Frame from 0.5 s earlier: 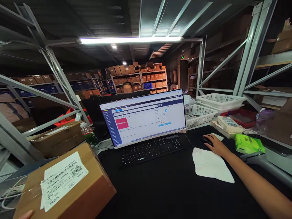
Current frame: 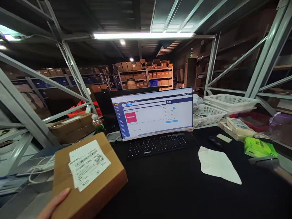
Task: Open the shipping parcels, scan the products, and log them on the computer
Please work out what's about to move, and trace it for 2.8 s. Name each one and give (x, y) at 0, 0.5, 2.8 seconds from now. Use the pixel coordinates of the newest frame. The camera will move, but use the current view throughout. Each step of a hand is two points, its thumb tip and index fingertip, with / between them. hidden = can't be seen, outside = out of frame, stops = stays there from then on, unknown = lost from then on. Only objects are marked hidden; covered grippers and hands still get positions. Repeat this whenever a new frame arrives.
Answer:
gray handheld barcode scanner: (258, 167) (233, 164) (280, 184)

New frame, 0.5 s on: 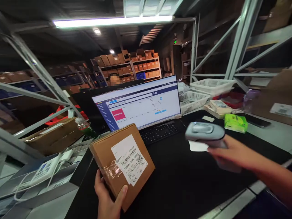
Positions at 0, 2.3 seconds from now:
gray handheld barcode scanner: (212, 140) (248, 147)
right hand: (207, 147)/(206, 146) (125, 157)/(125, 151)

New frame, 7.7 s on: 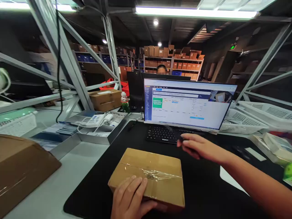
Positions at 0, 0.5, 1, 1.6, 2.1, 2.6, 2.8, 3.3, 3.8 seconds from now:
small cardboard parcel with white label: (148, 179) (147, 187) (151, 177) (154, 178) (147, 180) (155, 183) (150, 175) (151, 180) (133, 184)
black utility knife: (176, 134) (126, 162) (187, 171) (169, 148) (175, 150) (191, 155) (199, 179) (197, 173) (198, 149)
left hand: (152, 195)/(146, 183) (152, 201)/(141, 186) (148, 190)/(141, 164) (149, 192)/(141, 171) unknown
right hand: (182, 143)/(180, 147) (148, 161)/(146, 165) (201, 168)/(199, 172) (164, 166)/(162, 151) (166, 161)/(165, 151) (187, 158)/(179, 154) (209, 181)/(192, 170) (206, 175)/(192, 166) (210, 155)/(196, 145)

